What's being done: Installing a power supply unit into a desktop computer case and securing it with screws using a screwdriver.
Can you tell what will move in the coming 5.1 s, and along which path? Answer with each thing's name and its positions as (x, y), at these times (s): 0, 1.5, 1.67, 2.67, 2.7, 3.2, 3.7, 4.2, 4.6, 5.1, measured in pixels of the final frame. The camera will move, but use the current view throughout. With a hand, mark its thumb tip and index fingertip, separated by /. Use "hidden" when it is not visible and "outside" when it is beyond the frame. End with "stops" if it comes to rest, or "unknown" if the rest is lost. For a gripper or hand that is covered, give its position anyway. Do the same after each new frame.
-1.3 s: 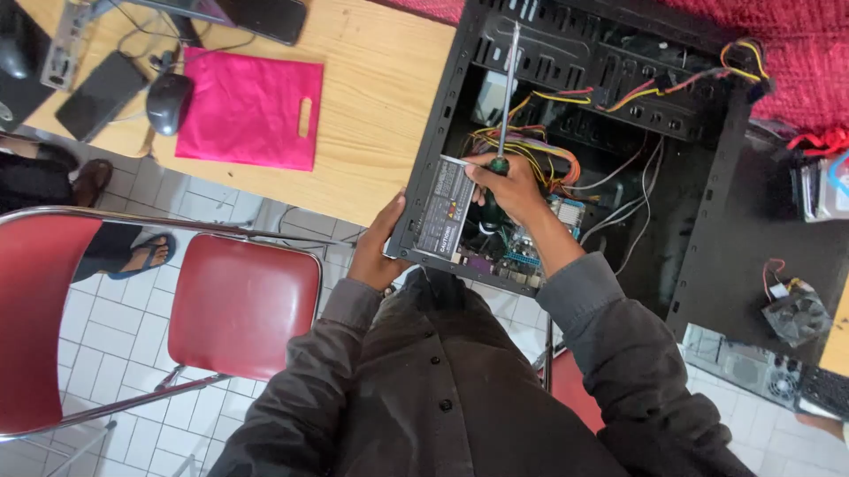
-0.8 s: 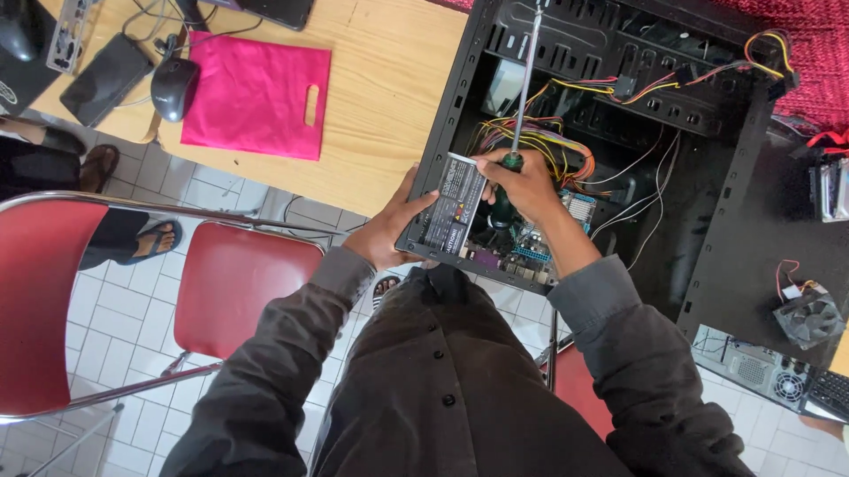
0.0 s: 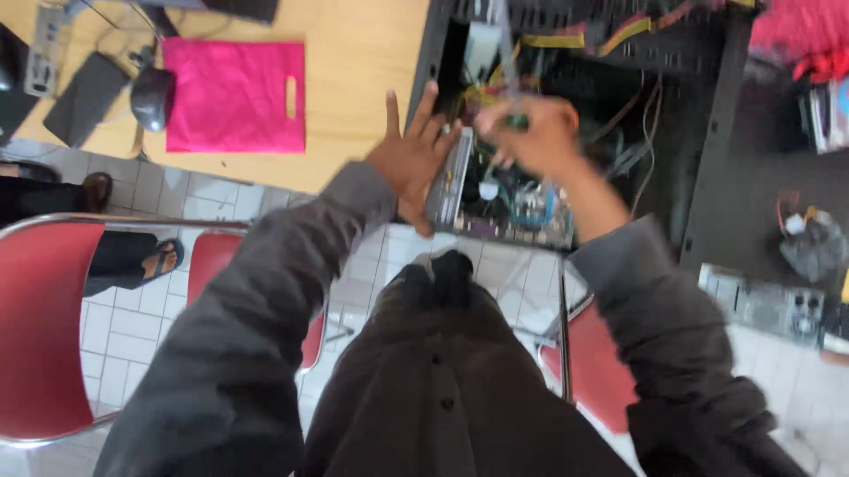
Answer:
long screwdriver with dark green handle: (515, 111) (445, 338) (437, 342) (432, 345) (433, 344) (438, 344) (434, 347) (444, 347) (435, 343) (441, 313)
left hand: (429, 243)/(461, 124) (431, 230)/(458, 124) (431, 232)/(457, 124) (459, 192)/(470, 158) (459, 191)/(470, 156) (459, 189)/(470, 163) (465, 184)/(472, 158) stops
right hand: (484, 127)/(486, 126) (440, 350)/(451, 315) (434, 350)/(439, 314) (437, 348)/(432, 332) (435, 349)/(434, 335) (432, 362)/(432, 340) (441, 357)/(420, 340) (459, 354)/(435, 336) (442, 354)/(423, 329) (434, 329)/(432, 304)

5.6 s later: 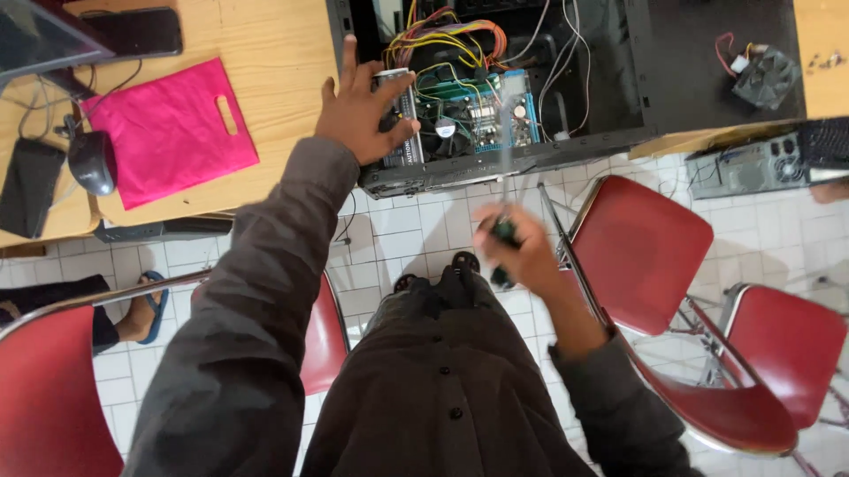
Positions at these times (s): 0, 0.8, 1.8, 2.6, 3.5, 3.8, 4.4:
long screwdriver with dark green handle: (504, 212) (419, 55) (418, 54) (416, 60) (458, 292) (456, 281) (454, 277)
left hand: (418, 127)/(412, 75) (400, 184)/(377, 164) (400, 185)/(379, 167) (404, 196)/(394, 74) (403, 181)/(402, 97) (403, 182)/(397, 100) (404, 183)/(388, 110)
right hand: (479, 236)/(477, 222) (399, 84)/(396, 77) (397, 86)/(395, 83) (398, 85)/(393, 77) (455, 299)/(443, 280) (456, 288)/(444, 267) (454, 284)/(441, 264)

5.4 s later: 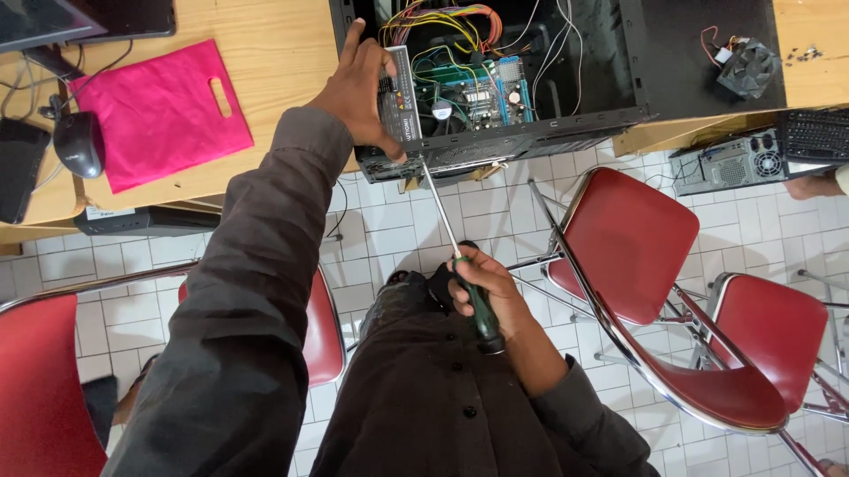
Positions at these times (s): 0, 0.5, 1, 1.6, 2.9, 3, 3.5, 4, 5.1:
long screwdriver with dark green handle: (458, 256) (454, 258) (450, 257) (451, 261) (443, 263) stops
left hand: (406, 155)/(390, 79) (430, 91)/(389, 65) (424, 91)/(386, 28) (427, 78)/(391, 32) (423, 88)/(381, 42) (424, 89)/(381, 41) (422, 87)/(378, 42) (421, 89)/(375, 36) (421, 89)/(375, 46)
right hand: (461, 268)/(458, 253) (458, 273)/(454, 252) (450, 278)/(448, 244) (458, 271)/(451, 269) (444, 287)/(451, 289) (450, 278)/(431, 286) (452, 275)/(428, 286) (454, 272)/(431, 285) (450, 279)/(454, 285)

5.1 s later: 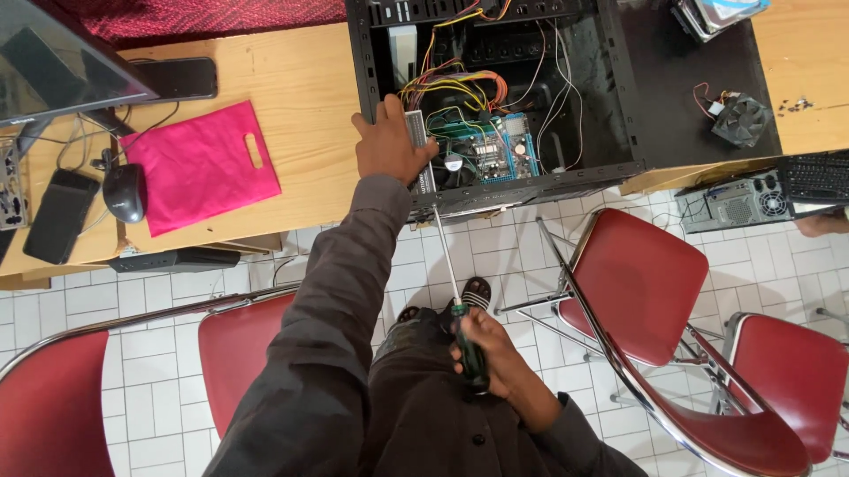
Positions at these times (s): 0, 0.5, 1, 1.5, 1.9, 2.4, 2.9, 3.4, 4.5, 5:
long screwdriver with dark green handle: (458, 302) (453, 303) (452, 303) (452, 301) (456, 301) (450, 298) (451, 302) (632, 289) (838, 103) hidden
left hand: (435, 142)/(394, 106) (435, 140)/(392, 102) (435, 141)/(389, 97) (435, 141)/(390, 99) (436, 141)/(386, 96) (435, 141)/(387, 98) (433, 140)/(386, 95) (434, 140)/(399, 122) (397, 116)/(364, 89) (405, 105)/(370, 84)
right hand: (463, 318)/(467, 324) (452, 321)/(455, 324) (455, 316)/(455, 324) (458, 313)/(447, 320) (456, 312)/(457, 313) (454, 306)/(446, 307) (458, 302)/(435, 305) (624, 296)/(617, 287) (810, 122)/(818, 127) unknown

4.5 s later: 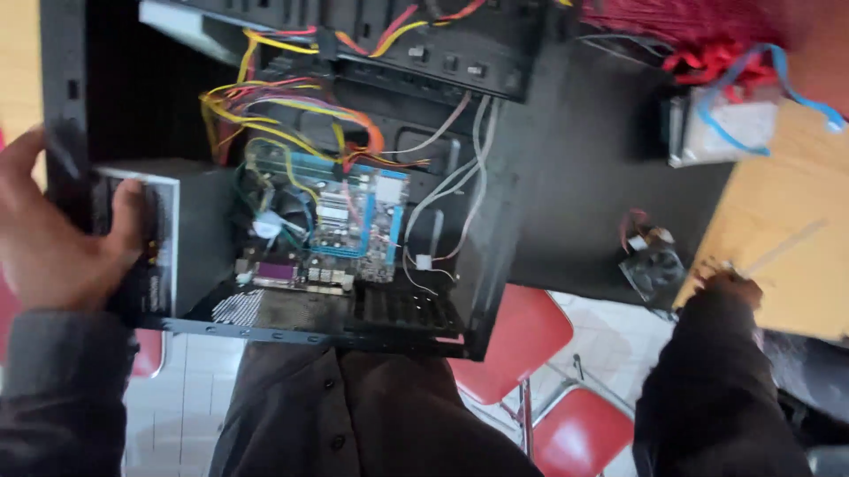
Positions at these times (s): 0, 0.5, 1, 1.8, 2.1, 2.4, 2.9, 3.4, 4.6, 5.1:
long screwdriver with dark green handle: (743, 269) hidden hidden (42, 436) hidden hidden outside outside (157, 439) (138, 437)
grey power supply unit: (157, 241) (163, 235) (143, 251) (106, 266) stops
left hand: (123, 188)/(44, 137) (135, 180)/(50, 135) (127, 200)/(65, 149) outside unknown

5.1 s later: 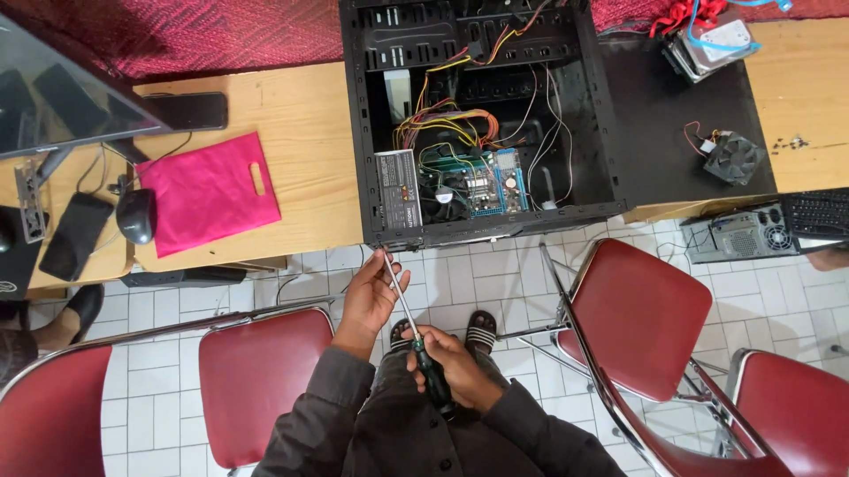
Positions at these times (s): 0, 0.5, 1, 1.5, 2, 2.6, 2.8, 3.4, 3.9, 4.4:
long screwdriver with dark green handle: (417, 337) (403, 340) (402, 339) (398, 342) (394, 344) (393, 340) (406, 336) (406, 337) (409, 338) (399, 341)
left hand: (380, 253)/(383, 253) (379, 250)/(381, 248) (385, 260)/(390, 249) (393, 290)/(399, 288) (402, 371)/(405, 329) (363, 317)/(357, 291) (395, 206)/(409, 185) (406, 191)/(424, 176) stops
right hand: (425, 335)/(401, 336) (400, 353)/(404, 344) (400, 355)/(406, 356) (398, 366)/(397, 357) (399, 364)/(393, 358) (401, 351)/(394, 343) (403, 356)/(401, 339) (404, 364)/(418, 356) (422, 347)/(396, 354) (409, 353)/(389, 359)

